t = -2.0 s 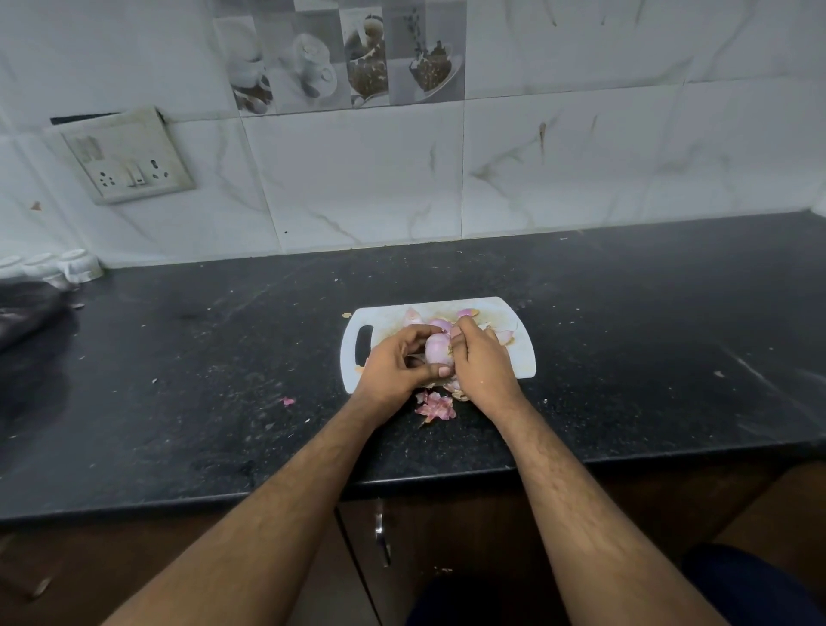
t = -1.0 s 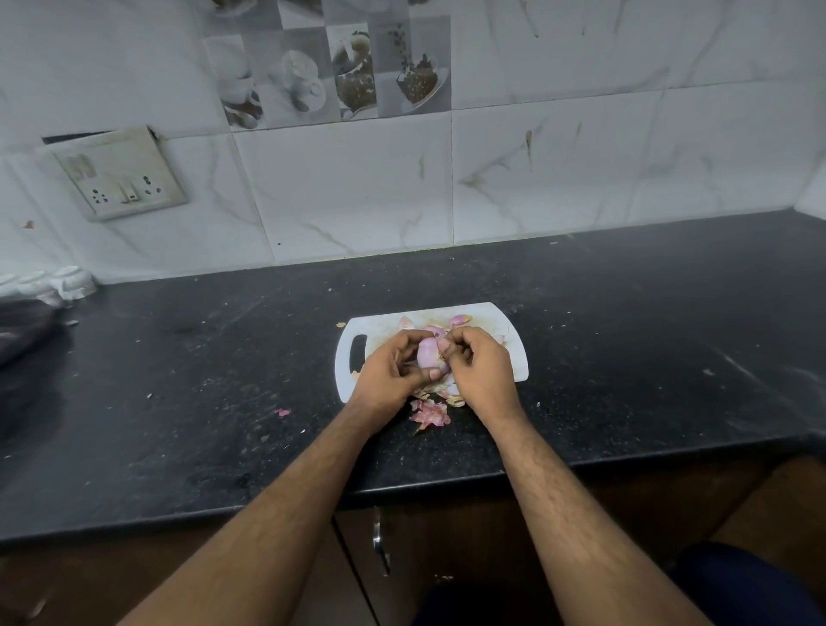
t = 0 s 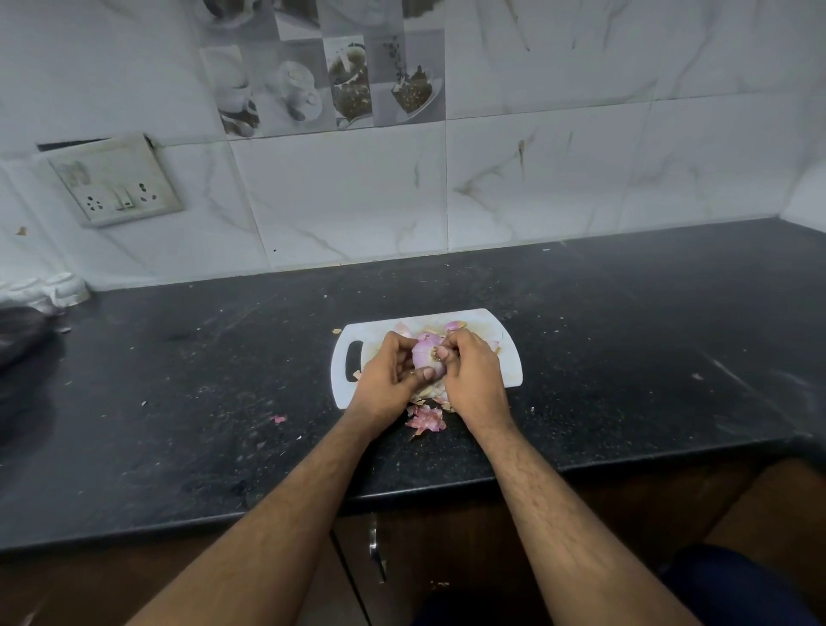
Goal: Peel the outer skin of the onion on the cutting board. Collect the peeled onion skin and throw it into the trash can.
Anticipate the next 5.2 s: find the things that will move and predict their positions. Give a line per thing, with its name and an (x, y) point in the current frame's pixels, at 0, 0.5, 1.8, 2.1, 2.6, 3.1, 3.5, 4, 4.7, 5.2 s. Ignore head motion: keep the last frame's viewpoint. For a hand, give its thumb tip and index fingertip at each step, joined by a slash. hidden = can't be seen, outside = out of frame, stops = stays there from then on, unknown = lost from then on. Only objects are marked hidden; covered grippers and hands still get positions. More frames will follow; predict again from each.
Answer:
red onion: (429, 355) (429, 360) (427, 356) (425, 358) (427, 355) (476, 298) (472, 309) stops
bunch of onion peels: (429, 405) (429, 405) (429, 405) (429, 405) (429, 405) (429, 405) (429, 405) (418, 401) (426, 429) (416, 458)
left hand: (439, 373)/(421, 352) (426, 373)/(429, 334) (433, 373)/(419, 335) (438, 375)/(426, 337) (432, 372)/(422, 340) (436, 322)/(424, 299) (435, 313)/(439, 323) (382, 293)/(401, 315) (355, 315)/(380, 332) (387, 326)/(374, 322)
right hand: (446, 348)/(442, 351) (447, 363)/(441, 358) (455, 349)/(447, 347) (431, 355)/(428, 348) (454, 344)/(446, 348) (461, 298)/(473, 285) (459, 304)/(482, 287) (430, 322)/(432, 327) (394, 354)/(390, 346) (402, 430)/(384, 380)

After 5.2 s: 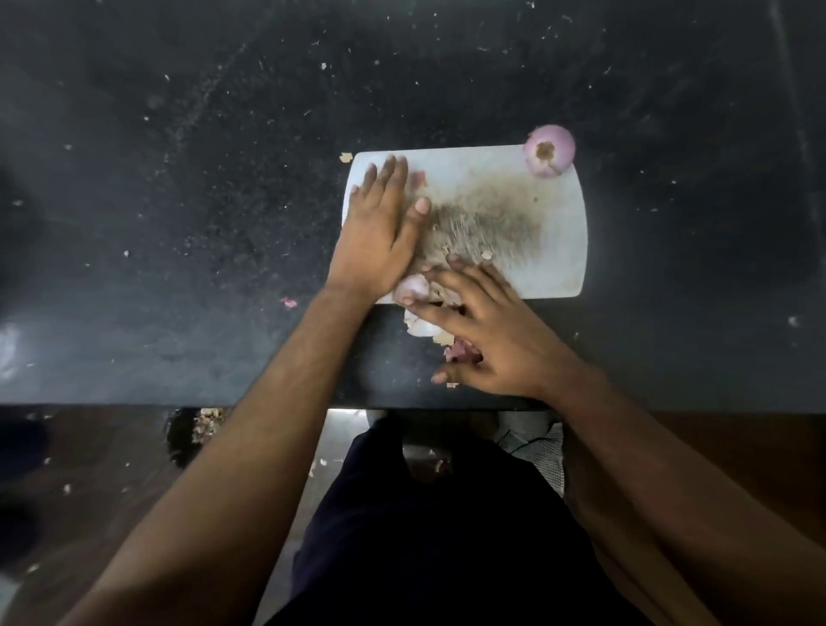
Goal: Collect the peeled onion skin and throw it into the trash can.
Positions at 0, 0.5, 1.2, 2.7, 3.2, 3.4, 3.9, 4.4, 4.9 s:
bunch of onion peels: (435, 318) (419, 310) (424, 324) (494, 319) (503, 321) (502, 323) (502, 321) (485, 254) (525, 241)
left hand: (419, 199)/(401, 165) (373, 289)/(400, 280) (377, 298)/(367, 257) (430, 342)/(404, 359) (401, 305)/(396, 316) (393, 309)/(383, 312) (326, 328)/(291, 337) (317, 335)/(312, 347) (311, 344)/(289, 341)
right hand: (427, 371)/(411, 292) (410, 357)/(413, 325) (406, 346)/(399, 314) (490, 323)/(500, 313) (499, 321)/(503, 308) (500, 320)/(505, 313) (495, 319)/(505, 315) (484, 259)/(491, 242) (522, 236)/(523, 234)

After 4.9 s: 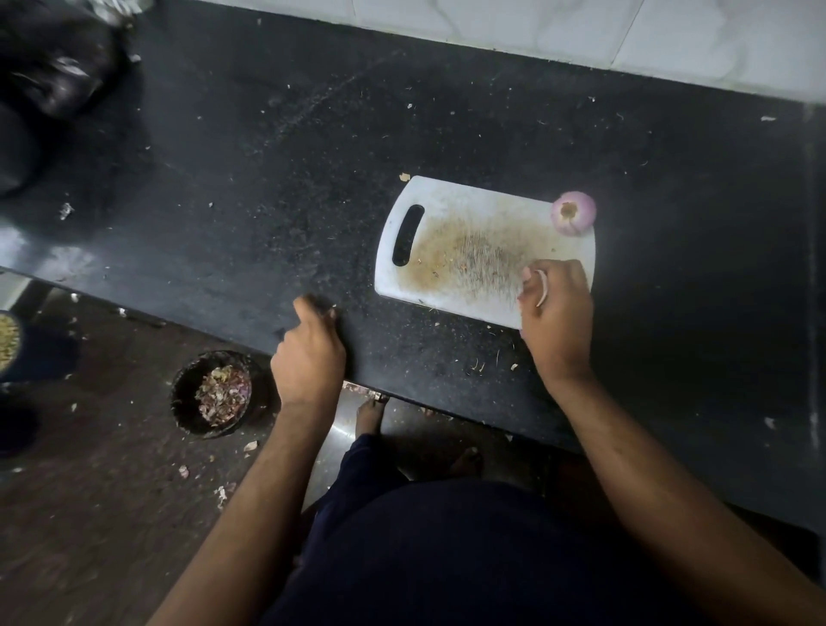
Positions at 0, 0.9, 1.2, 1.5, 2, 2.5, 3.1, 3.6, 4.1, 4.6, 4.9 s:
bunch of onion peels: (538, 287) (517, 352) (509, 387) (507, 399) (555, 383) (523, 398) (568, 381) (589, 382) (540, 372) (388, 342) (293, 354)
left hand: (328, 310)/(311, 304) (397, 315)/(387, 334) (397, 314)/(389, 335) (436, 334)/(421, 340) (539, 358)/(528, 332) (534, 361)/(521, 358) (545, 353)/(538, 342) (575, 396)/(546, 381) (456, 366)/(458, 363) (239, 326)/(243, 346) (108, 353)/(105, 359)
right hand: (529, 270)/(532, 272) (525, 349)/(516, 331) (503, 379)/(488, 343) (518, 377)/(510, 377) (580, 362)/(587, 348) (564, 373)/(569, 385) (598, 359)/(592, 370) (617, 355)/(611, 365) (554, 348)/(549, 361) (312, 311)/(315, 322) (157, 326)/(154, 341)

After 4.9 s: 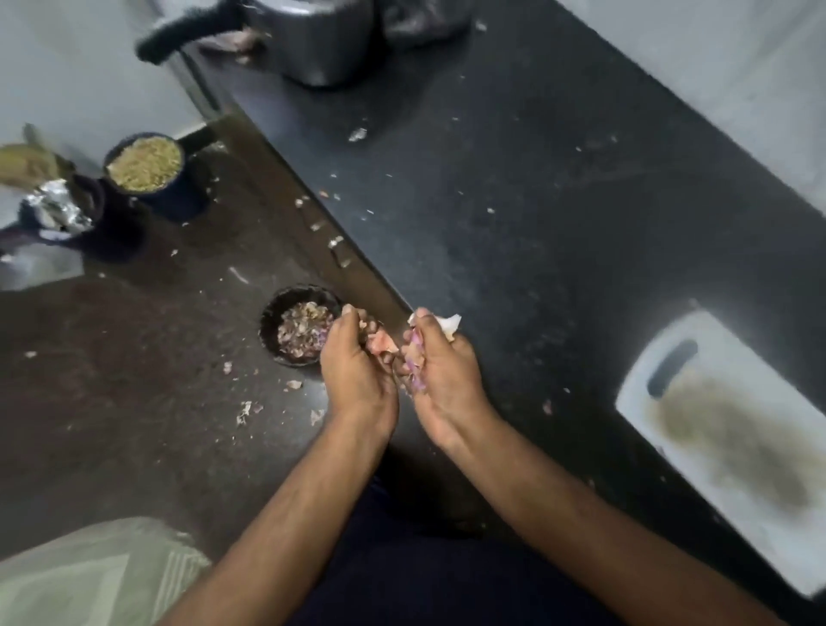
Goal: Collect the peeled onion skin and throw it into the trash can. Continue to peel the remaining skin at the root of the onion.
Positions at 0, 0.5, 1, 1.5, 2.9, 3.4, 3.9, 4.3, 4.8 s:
red onion: outside outside outside outside outside outside (787, 436) (769, 441) (760, 437)
bunch of onion peels: (410, 351) (327, 323) (307, 322) (307, 322) (307, 322) hidden hidden hidden hidden
left hand: (357, 309)/(364, 321) (239, 275)/(243, 266) (222, 305)/(254, 295) (238, 272)/(247, 268) (722, 415)/(729, 398) (809, 444)/(820, 404) outside (798, 428)/(797, 433) (809, 423)/(793, 424)
right hand: (415, 315)/(413, 332) (270, 261)/(263, 276) (294, 284)/(281, 285) (272, 274)/(279, 269) (774, 463)/(772, 443) outside (785, 443)/outside (762, 445)/(813, 428) (753, 444)/(807, 423)

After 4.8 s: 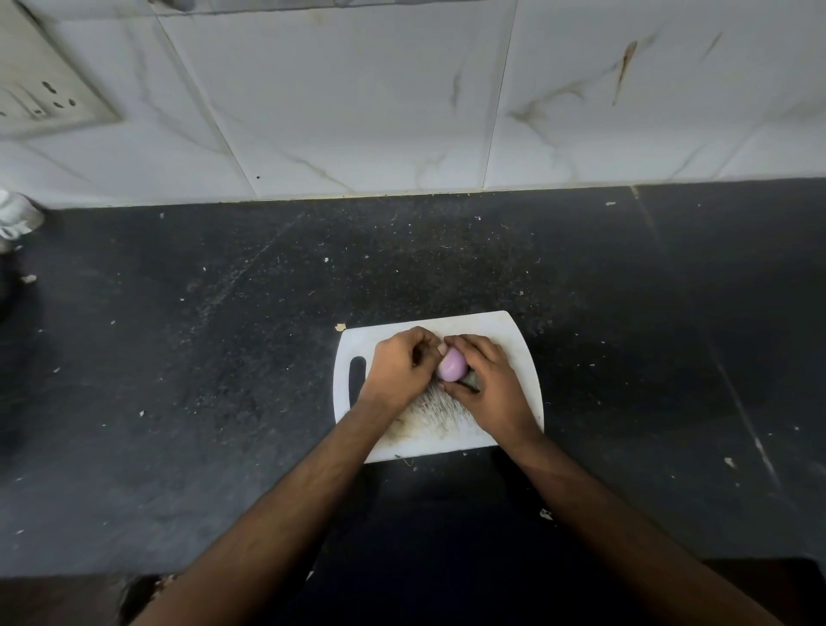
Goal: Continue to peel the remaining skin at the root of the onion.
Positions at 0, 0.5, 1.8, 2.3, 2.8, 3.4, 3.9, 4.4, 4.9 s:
red onion: (450, 365) (446, 369) (446, 369) (439, 381) (433, 381) (452, 399) (457, 409) (456, 410) (447, 412)
left hand: (440, 345)/(438, 352) (430, 349)/(436, 356) (426, 360)/(428, 368) (402, 350)/(408, 352) (415, 378)/(419, 373) (445, 424)/(436, 363) (431, 404)/(427, 372) (408, 381)/(416, 387) (321, 381)/(298, 362)
right hand: (440, 382)/(448, 340) (439, 384)/(445, 342) (439, 386)/(444, 344) (434, 395)/(436, 356) (426, 413)/(439, 357) (440, 421)/(448, 369) (436, 426)/(453, 364) (443, 419)/(449, 374) (422, 402)/(432, 361)

